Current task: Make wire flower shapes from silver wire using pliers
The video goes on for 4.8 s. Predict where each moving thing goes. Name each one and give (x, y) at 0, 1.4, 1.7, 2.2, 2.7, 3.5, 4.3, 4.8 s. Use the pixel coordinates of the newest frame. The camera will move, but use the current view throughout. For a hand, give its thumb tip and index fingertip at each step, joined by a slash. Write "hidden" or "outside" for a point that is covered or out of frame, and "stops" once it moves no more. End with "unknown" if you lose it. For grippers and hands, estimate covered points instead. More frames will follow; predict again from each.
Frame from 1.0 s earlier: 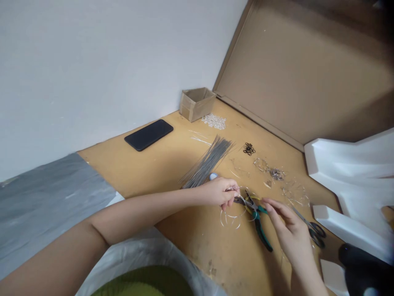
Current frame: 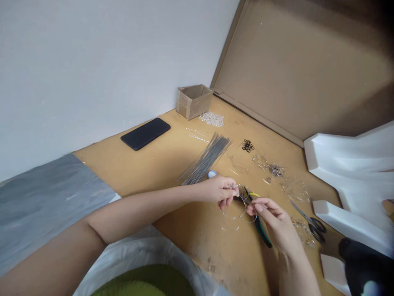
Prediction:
looped silver wire flower: (239, 206) (243, 204) (242, 204) (234, 207) (240, 201) (236, 197) stops
left hand: (239, 195)/(235, 197) (236, 196)/(240, 196) (237, 194)/(239, 195) (239, 203)/(238, 197) (245, 206)/(238, 204) (242, 208)/(236, 207) (235, 202)/(233, 201) (236, 208)/(244, 204)
right hand: (255, 205)/(252, 203) (261, 202)/(261, 203) (260, 202)/(259, 204) (256, 201)/(255, 200) (245, 203)/(244, 199) (241, 205)/(240, 199) (249, 203)/(247, 198) (238, 211)/(240, 190)

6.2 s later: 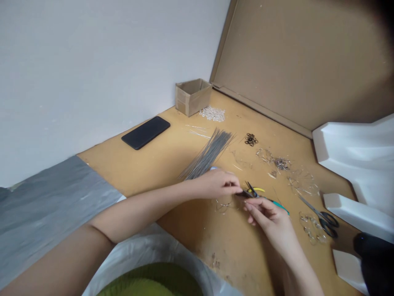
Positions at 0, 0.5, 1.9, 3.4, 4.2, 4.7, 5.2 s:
looped silver wire flower: (229, 198) (224, 191) (232, 205) (232, 205) (235, 203) (239, 204) (239, 205)
left hand: (239, 191)/(236, 192) (223, 181)/(227, 175) (240, 189)/(236, 191) (238, 192)/(231, 199) (238, 188)/(236, 194) (240, 189)/(237, 194) (242, 190)/(237, 194)
right hand: (246, 205)/(244, 205) (250, 198)/(248, 197) (248, 203)/(245, 202) (249, 203)/(247, 205) (251, 201)/(249, 200) (252, 202)/(252, 202) (252, 201)/(252, 202)

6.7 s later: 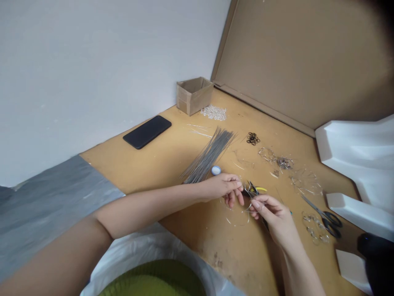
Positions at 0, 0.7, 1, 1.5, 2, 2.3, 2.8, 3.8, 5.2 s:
left hand: (245, 184)/(241, 190) (245, 185)/(240, 192) (242, 184)/(240, 191) (243, 186)/(241, 193) (244, 184)/(241, 190) (243, 186)/(241, 192) (244, 189)/(242, 196) (240, 187)/(239, 192) (243, 192)/(243, 194)
right hand: (252, 202)/(251, 203) (253, 203)/(252, 205) (252, 204)/(251, 206) (251, 207)/(251, 209) (249, 211)/(250, 210) (248, 214)/(246, 210) (250, 211)/(249, 212) (261, 200)/(260, 201) (259, 197)/(259, 200)

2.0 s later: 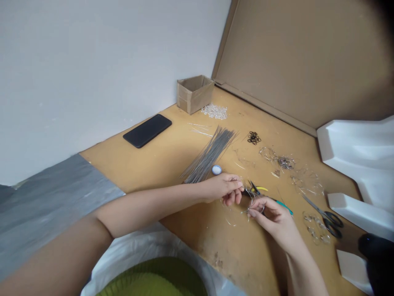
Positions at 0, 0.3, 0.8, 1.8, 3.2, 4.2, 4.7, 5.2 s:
left hand: (245, 184)/(242, 190) (244, 186)/(242, 193) (245, 190)/(243, 196) (241, 187)/(240, 192) (244, 192)/(244, 194) (250, 194)/(240, 193) (252, 196)/(241, 195) (249, 197)/(242, 195)
right hand: (250, 211)/(251, 210) (249, 214)/(247, 210) (251, 212)/(250, 213) (262, 200)/(261, 201) (260, 197)/(260, 200) (264, 197)/(262, 201) (270, 201)/(266, 194) (261, 201)/(257, 198)

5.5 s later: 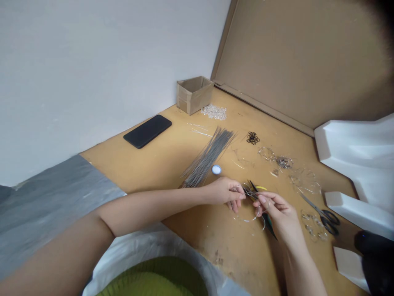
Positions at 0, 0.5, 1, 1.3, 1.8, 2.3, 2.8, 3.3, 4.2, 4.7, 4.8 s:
left hand: (249, 198)/(243, 199) (250, 199)/(243, 199) (243, 201)/(243, 201) (243, 201)/(245, 200) (241, 200)/(241, 201) (243, 202)/(242, 203) (245, 201)/(242, 201) (243, 198)/(241, 202) (244, 196)/(240, 200) (243, 191)/(239, 194) (243, 191)/(239, 194)
right hand: (260, 198)/(257, 195) (262, 204)/(259, 200) (259, 207)/(256, 205) (260, 207)/(257, 204) (260, 206)/(259, 198) (260, 206)/(261, 201) (260, 207)/(260, 201) (264, 202)/(260, 198) (262, 206)/(260, 198) (266, 221)/(273, 200) (267, 221)/(271, 198)

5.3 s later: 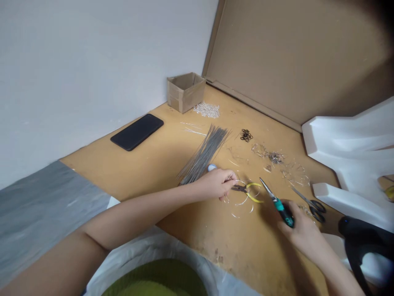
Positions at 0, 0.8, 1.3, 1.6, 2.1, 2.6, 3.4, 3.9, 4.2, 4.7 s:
green-handled needle-nose pliers: (277, 203) (269, 212) (268, 213) (269, 213) (270, 215) (272, 219) (275, 221) stops
right hand: (279, 218)/(276, 204) (276, 224)/(278, 212) (275, 225)/(276, 213) (276, 226)/(276, 213) (277, 227)/(276, 215) (276, 233)/(274, 219) (277, 236)/(276, 221) (281, 234)/(281, 221) stops

